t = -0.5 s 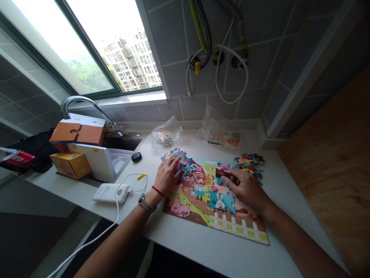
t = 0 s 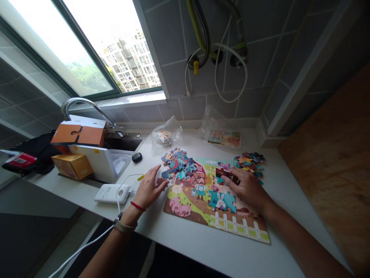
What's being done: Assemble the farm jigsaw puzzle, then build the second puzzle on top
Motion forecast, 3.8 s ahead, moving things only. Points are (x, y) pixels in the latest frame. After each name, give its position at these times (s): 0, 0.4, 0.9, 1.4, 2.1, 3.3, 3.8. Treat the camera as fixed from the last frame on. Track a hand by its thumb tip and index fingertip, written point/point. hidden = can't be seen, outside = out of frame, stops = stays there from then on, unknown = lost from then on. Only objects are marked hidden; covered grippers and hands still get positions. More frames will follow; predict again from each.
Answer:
red-haired mermaid jigsaw piece: (223, 174) (222, 174) (222, 175) (221, 175) (180, 186) (182, 193) (183, 194)
dark blue edge jigsaw piece: hidden hidden hidden (183, 159) (177, 173) (181, 181) (181, 182)
left hand: (166, 178)/(162, 165) (163, 184)/(166, 176) (187, 165)/(195, 158) (185, 155)/(187, 152) (175, 169)/(178, 172) (179, 180)/(183, 177) (179, 181)/(183, 178)
right hand: (224, 175)/(228, 181) (223, 175)/(224, 179) (222, 176)/(224, 180) (222, 175)/(225, 180) (182, 188)/(180, 184) (185, 200)/(184, 189) (186, 201)/(185, 190)

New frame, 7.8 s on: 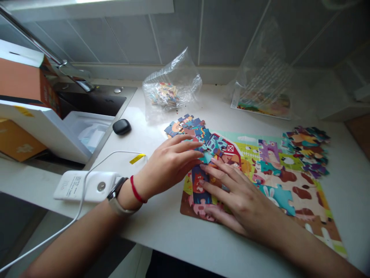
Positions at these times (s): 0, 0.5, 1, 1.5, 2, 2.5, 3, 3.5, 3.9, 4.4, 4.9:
pile of blue jigsaw pieces: (194, 133) (191, 136) (181, 136) (155, 145) stops
red-haired mermaid jigsaw piece: (200, 183) (190, 187) (190, 170) (187, 171) (186, 176) (186, 176) (186, 176) (186, 176) (186, 176) (186, 176) (189, 168)
dark blue edge jigsaw piece: (199, 169) (193, 173) (190, 159) (182, 163) (174, 169) stops
red and teal jigsaw piece: (187, 138) (187, 138) (187, 138) (187, 138) (194, 130) (193, 127) (198, 190) (200, 184) (203, 186) (208, 181) (202, 200)
left hand: (198, 162)/(205, 156) (193, 148)/(199, 134) (184, 139)/(193, 134) (175, 132)/(186, 125) (150, 116)/(159, 109) (163, 120)/(172, 116) (194, 151)/(195, 157) (198, 156)/(197, 161) (199, 157)/(199, 159) (193, 149)/(195, 149) (189, 165)/(200, 157)
right hand: (208, 203)/(200, 186) (204, 203)/(195, 189) (207, 182)/(196, 171) (201, 183)/(192, 168) (191, 139)/(192, 126) (196, 130)/(201, 131) (194, 195)/(200, 182) (207, 190)/(209, 168) (207, 193)/(216, 181) (215, 195)/(212, 183) (202, 207)/(199, 207)

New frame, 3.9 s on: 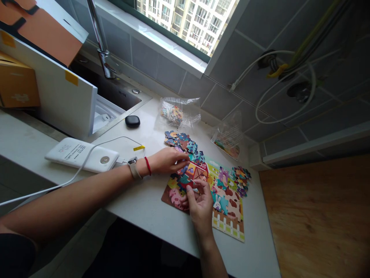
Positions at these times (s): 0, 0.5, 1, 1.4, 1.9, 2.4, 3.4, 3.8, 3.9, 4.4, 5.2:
red and teal jigsaw piece: (186, 181) (190, 179) (184, 190) (180, 189) (175, 190) (175, 189) (174, 188) (174, 187) (175, 186) (176, 184) (176, 182)
left hand: (188, 163)/(185, 165) (186, 157)/(186, 158) (177, 168)/(186, 165) (173, 175)/(186, 166) (176, 175)/(182, 171) (177, 175)/(181, 173) (178, 174)/(182, 170) (180, 169)/(184, 168) (179, 161)/(184, 164) (178, 151)/(183, 154) (175, 150)/(185, 152)
right hand: (187, 186)/(192, 182) (192, 189)/(190, 183) (181, 195)/(178, 196) (176, 197)/(172, 188) (174, 195)/(176, 184) (173, 194)/(176, 183) (175, 199)/(171, 195) (174, 197)/(172, 191) (175, 196)/(172, 189) (177, 195)/(173, 189) (188, 194)/(181, 188)

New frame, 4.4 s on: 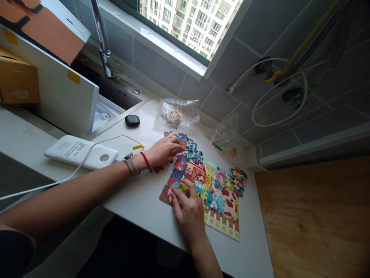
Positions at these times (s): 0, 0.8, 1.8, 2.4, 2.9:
left hand: (177, 151)/(181, 154) (174, 150)/(183, 152) (169, 130)/(169, 125) (168, 123)/(167, 130) (183, 168)/(181, 156)
right hand: (175, 194)/(171, 188) (186, 193)/(179, 187) (188, 219)/(179, 213) (249, 221)/(243, 214) (261, 216)/(253, 208)

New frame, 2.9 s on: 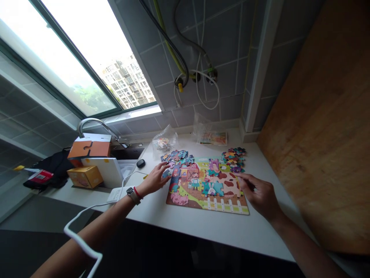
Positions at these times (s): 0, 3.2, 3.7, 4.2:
left hand: (171, 175)/(171, 167) (161, 172)/(160, 173) stops

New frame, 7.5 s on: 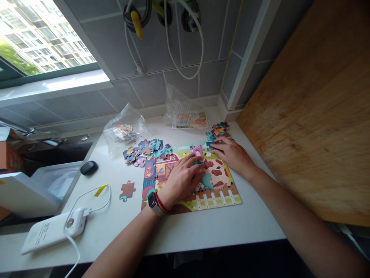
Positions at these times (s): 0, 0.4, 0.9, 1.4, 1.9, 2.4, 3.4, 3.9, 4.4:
purple patterned jigsaw piece: hidden hidden hidden (225, 144) (228, 142) (229, 143) (234, 143) (197, 155) (187, 153)
left hand: (203, 174)/(206, 170) (203, 174)/(206, 169) (203, 174)/(207, 169) (203, 173)/(205, 171) (202, 173)/(205, 170) (202, 173)/(205, 171) (194, 165)/(201, 159) (195, 161)/(196, 159) (189, 159)/(184, 160)
right hand: (213, 150)/(208, 146) (214, 146)/(210, 143) (215, 146)/(212, 141) (233, 133)/(231, 135) (223, 147)/(232, 138) (226, 147)/(234, 139) (232, 145)/(234, 143) (209, 163)/(200, 153) (229, 138)/(231, 133)

